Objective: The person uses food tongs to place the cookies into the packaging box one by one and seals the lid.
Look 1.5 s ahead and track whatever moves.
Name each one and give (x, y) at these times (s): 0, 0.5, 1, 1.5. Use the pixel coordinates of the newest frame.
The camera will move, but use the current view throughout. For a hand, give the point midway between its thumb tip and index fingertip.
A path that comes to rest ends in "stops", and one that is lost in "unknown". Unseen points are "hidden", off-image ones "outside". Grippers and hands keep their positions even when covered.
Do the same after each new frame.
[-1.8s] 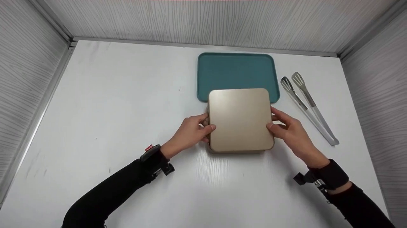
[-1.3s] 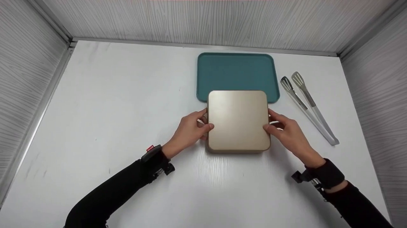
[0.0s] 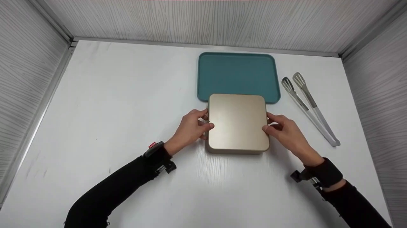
left hand: (209, 114) (208, 114) (223, 100) (224, 101)
right hand: (261, 117) (262, 116) (249, 99) (245, 100)

